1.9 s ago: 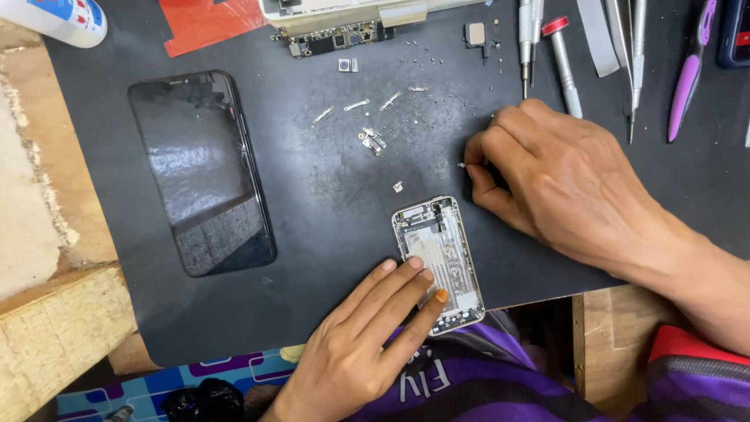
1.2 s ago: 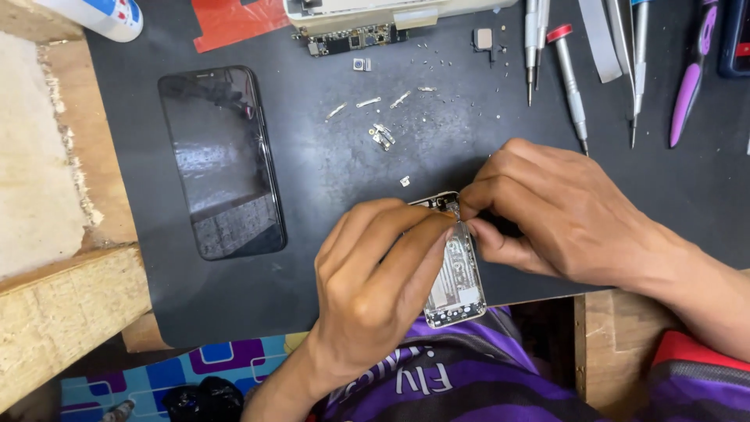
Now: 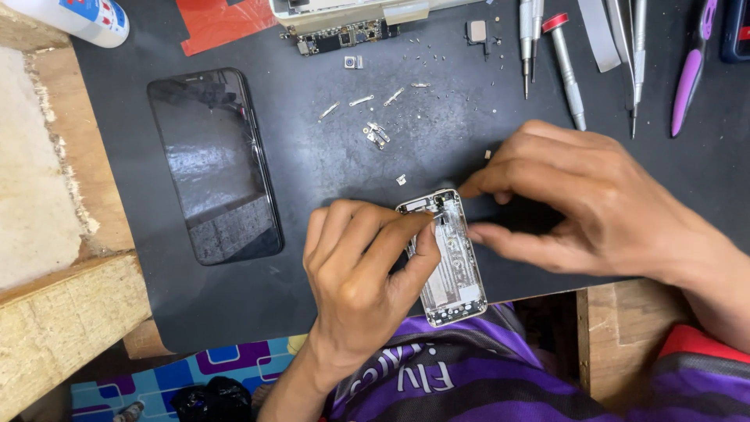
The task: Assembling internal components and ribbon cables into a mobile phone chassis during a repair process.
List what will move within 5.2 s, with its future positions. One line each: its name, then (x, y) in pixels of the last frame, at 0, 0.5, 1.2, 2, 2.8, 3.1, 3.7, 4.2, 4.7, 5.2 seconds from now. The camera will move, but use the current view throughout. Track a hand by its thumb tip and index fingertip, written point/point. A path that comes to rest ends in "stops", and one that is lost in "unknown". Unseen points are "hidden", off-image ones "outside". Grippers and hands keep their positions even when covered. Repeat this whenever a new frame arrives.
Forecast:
silver phone chassis: (442, 258) (448, 262) (452, 263) (457, 262) stops
left hand: (424, 211)/(427, 220) (430, 204)/(427, 219) (439, 194)/(433, 214) (442, 189)/(429, 210) (445, 188)/(436, 217) (449, 191)/(440, 215) (441, 188)/(435, 216) (448, 193)/(439, 225) (452, 193)/(439, 223) (460, 189)/(447, 219)
right hand: (468, 240)/(466, 194) (483, 340)/(474, 229) (484, 338)/(503, 235) (492, 343)/(512, 235) (492, 342)/(516, 238) (492, 340)/(518, 239) (493, 341)/(521, 239) (498, 347)/(525, 239) (504, 342)/(524, 241) (502, 342)/(525, 245)

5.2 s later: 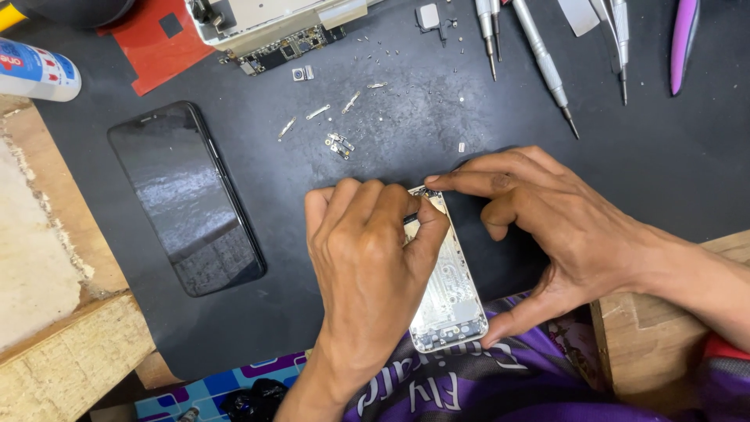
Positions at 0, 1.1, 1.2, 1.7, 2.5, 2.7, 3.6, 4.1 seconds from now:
silver phone chassis: (436, 268) (426, 251) (422, 250) (422, 250) (421, 251) (421, 251) (416, 255) (421, 257)
black ribbon flex cable: hidden (412, 207) (412, 207) (412, 207) (413, 210) (413, 210) (514, 180) hidden
left hand: (424, 192)/(413, 226) (393, 211)/(390, 216) (391, 212)/(388, 219) (384, 211)/(383, 221) (372, 216)/(370, 218) (371, 218)/(370, 218) (380, 221)/(380, 227) (404, 223)/(403, 232)
right hand: (491, 347)/(504, 241) (478, 325)/(454, 224) (564, 392)/(562, 328) unknown

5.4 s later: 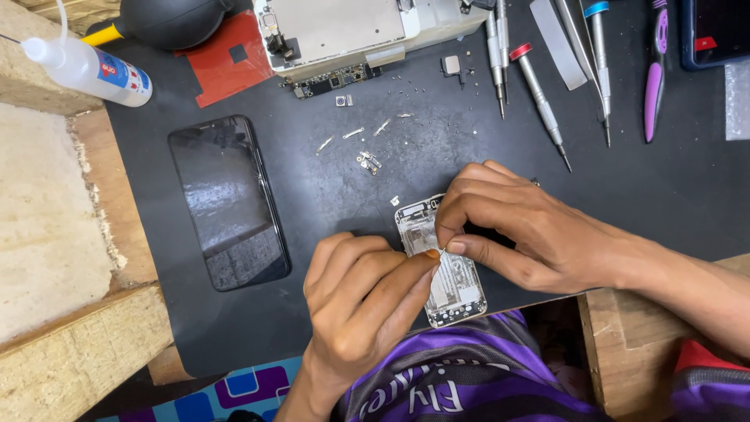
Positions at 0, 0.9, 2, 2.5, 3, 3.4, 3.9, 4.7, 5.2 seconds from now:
silver phone chassis: (441, 260) (438, 260) (440, 276) stops
left hand: (432, 262)/(428, 256) (420, 230)/(418, 248) (427, 220)/(422, 237) (428, 218)/(422, 235) (429, 215)/(421, 236) (430, 215)/(427, 234) (433, 212)/(425, 236) (435, 211)/(428, 237) (438, 214)/(434, 223)
right hand: (455, 246)/(447, 248) (482, 315)/(483, 304) (485, 353)/(491, 336) (484, 352)/(492, 338) (486, 352)/(490, 338) stops

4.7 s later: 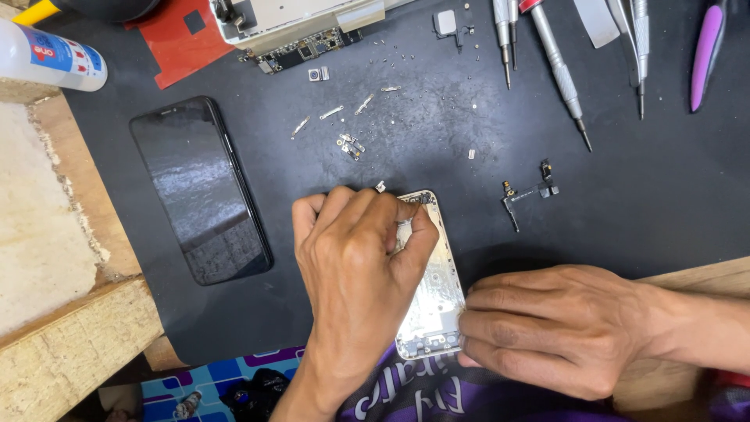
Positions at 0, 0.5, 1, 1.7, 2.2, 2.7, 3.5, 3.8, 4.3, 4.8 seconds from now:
silver phone chassis: (423, 275) (423, 273) (422, 272) (423, 271) (422, 270) (419, 263) (408, 255) stops
left hand: (418, 202)/(410, 233) (422, 205)/(417, 216) (418, 205)/(416, 209) (424, 205)/(421, 214) (417, 201)/(413, 210) (420, 197)/(413, 204) (408, 199)/(409, 206) (411, 199)/(406, 204) (409, 196)/(410, 200) (413, 196)/(411, 199)
right hand: (469, 363)/(470, 345) (471, 363)/(471, 346) (471, 360)/(475, 343) (464, 356)/(470, 340) (467, 357)/(470, 341) (457, 345)/(458, 331) (444, 338)/(448, 325) (446, 335)/(443, 322) (444, 333)/(439, 322) (438, 333)/(435, 321)

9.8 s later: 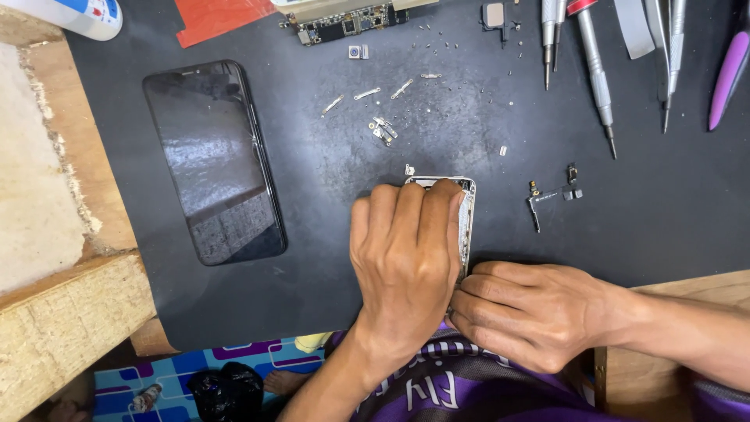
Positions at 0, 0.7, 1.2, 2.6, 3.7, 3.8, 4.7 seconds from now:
silver phone chassis: (432, 247) (434, 246) (434, 247) (433, 249) (438, 247) (438, 249) (448, 256)
right hand: (463, 328)/(457, 315) (463, 326)/(457, 314) (469, 329)/(461, 317) (467, 334)/(456, 318) (472, 337)/(465, 318) (461, 336)/(472, 321) (473, 339)/(487, 330)

